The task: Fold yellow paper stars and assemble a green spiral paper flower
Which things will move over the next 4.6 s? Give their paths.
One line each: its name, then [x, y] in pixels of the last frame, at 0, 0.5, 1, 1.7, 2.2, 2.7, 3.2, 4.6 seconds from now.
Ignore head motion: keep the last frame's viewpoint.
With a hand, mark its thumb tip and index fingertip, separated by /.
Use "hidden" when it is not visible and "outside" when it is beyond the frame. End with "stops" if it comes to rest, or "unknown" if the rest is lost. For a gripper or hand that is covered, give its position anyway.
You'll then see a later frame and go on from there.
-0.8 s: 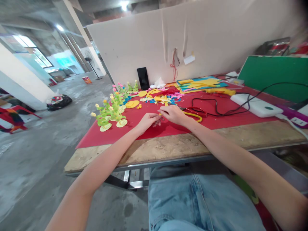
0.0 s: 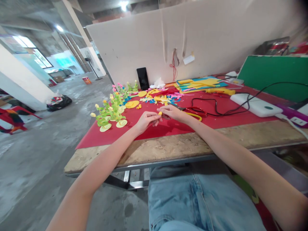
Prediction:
small yellow paper star: [160, 114] [161, 114] [160, 114] [162, 116] [162, 115] [160, 114] [160, 114] [144, 106]
left hand: [161, 116]/[161, 121] [162, 118]/[162, 122] [162, 115]/[163, 122] [163, 119]/[164, 124] [163, 119]/[165, 123] [162, 116]/[164, 121] [160, 117]/[157, 124] [169, 129]/[165, 132]
right hand: [156, 110]/[163, 116] [158, 111]/[164, 116] [158, 111]/[165, 115] [157, 113]/[164, 118] [158, 112]/[164, 117] [158, 110]/[164, 115] [159, 109]/[162, 114] [145, 106]/[145, 108]

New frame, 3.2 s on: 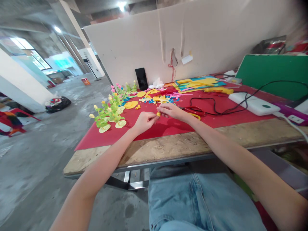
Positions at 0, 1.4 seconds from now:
small yellow paper star: [158, 114] [143, 107]
left hand: [159, 117]/[156, 124] [168, 129]/[164, 132]
right hand: [157, 109]/[161, 114] [144, 106]/[144, 108]

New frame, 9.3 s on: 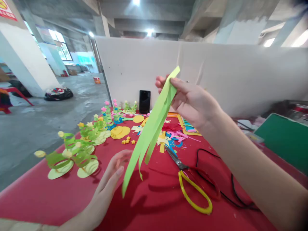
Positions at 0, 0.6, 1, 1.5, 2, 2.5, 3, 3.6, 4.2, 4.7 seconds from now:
bunch of green paper strips: [152, 128] [146, 159] [148, 154] [152, 163] [150, 170] [152, 173] [162, 178] stops
left hand: [122, 167]/[127, 154] [134, 182]/[138, 177] [135, 171]/[134, 170] [137, 172]/[137, 165] [140, 184]/[140, 168] [140, 177]/[144, 160] [142, 193]/[152, 185] [140, 197]/[150, 185] [145, 193]/[155, 185] [142, 193]/[154, 186]
right hand: [171, 80]/[167, 77] [173, 114]/[173, 112] [186, 144]/[183, 125] [186, 150]/[189, 136] [188, 150]/[191, 145] [185, 140]/[187, 138] [193, 124]/[191, 124] [189, 122]/[189, 123] [190, 117]/[189, 118] unknown

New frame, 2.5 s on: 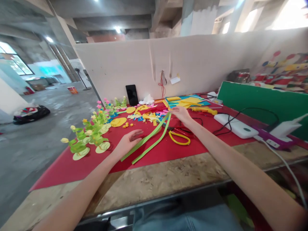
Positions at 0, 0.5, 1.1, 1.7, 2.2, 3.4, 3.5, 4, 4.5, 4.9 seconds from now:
bunch of green paper strips: [152, 140] [159, 141] stops
single green paper strip: hidden hidden hidden [169, 98] hidden [154, 135] stops
stack of yellow paper circles: [118, 122] [118, 122] [118, 122] [118, 122] [118, 122] [118, 122] [118, 122] [116, 123] [116, 115] [131, 118]
left hand: [143, 138]/[143, 131] [146, 148]/[152, 143] [146, 152]/[151, 144] [148, 146]/[154, 141] [147, 147]/[154, 142] [145, 146]/[151, 139] [146, 148]/[152, 141] [146, 147]/[152, 142] [148, 149]/[153, 143] [140, 142]/[144, 133]
right hand: [169, 111]/[170, 110] [174, 102]/[173, 103] [172, 103]/[172, 104] [172, 98]/[172, 100] unknown

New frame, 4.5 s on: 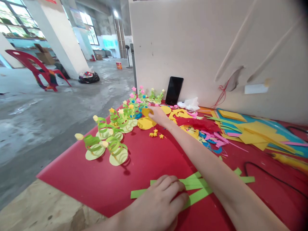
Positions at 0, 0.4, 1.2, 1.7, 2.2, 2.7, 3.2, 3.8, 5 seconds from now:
stack of yellow paper circles: [147, 112] [166, 132] [167, 162] [165, 172] [165, 170] [161, 172] [162, 177] [160, 174] [172, 195]
yellow paper circle: hidden hidden hidden hidden hidden [178, 163] [181, 163] [180, 170] [164, 149]
left hand: [179, 208]/[191, 200] [171, 191]/[183, 176] [165, 155]/[175, 155] [175, 173]/[177, 175] [175, 174]/[173, 167] [173, 175]/[173, 162] [175, 178]/[170, 160] [175, 177]/[166, 166] [184, 191]/[177, 185]
right hand: [151, 114]/[146, 113] [172, 131]/[169, 129] [177, 170]/[168, 164] [172, 182]/[175, 168] [176, 171]/[178, 173] [183, 162]/[182, 162] [186, 161]/[185, 159] [180, 173]/[176, 174] [166, 151]/[169, 145]

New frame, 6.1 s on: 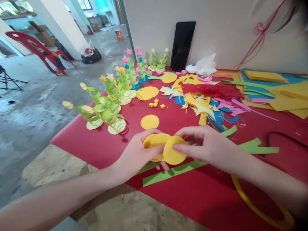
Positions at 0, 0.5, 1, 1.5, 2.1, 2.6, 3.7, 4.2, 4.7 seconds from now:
stack of yellow paper circles: [156, 146] [163, 161] [161, 150] [158, 144] [158, 142] [161, 143] [155, 145] [156, 142] [155, 139]
yellow paper circle: [175, 150] [166, 121] [150, 123] [150, 123] [150, 123] [150, 123] [150, 123] [150, 123] hidden
yellow paper circle: hidden hidden hidden [177, 144] [177, 146] [187, 119] [179, 139] [179, 116] [151, 122]
left hand: [170, 146]/[169, 139] [175, 153]/[179, 154] [172, 147]/[172, 136] [170, 143]/[169, 131] [172, 152]/[167, 131] [167, 139]/[164, 132] [170, 139]/[169, 136] [165, 135]/[169, 140] [158, 129]/[168, 129]
right hand: [175, 150]/[173, 147] [166, 120]/[174, 124] [167, 129]/[169, 131] [180, 139]/[180, 139] [179, 143]/[177, 139] [189, 118]/[195, 119] [176, 138]/[185, 142] [180, 113]/[192, 119] [166, 110]/[167, 113]

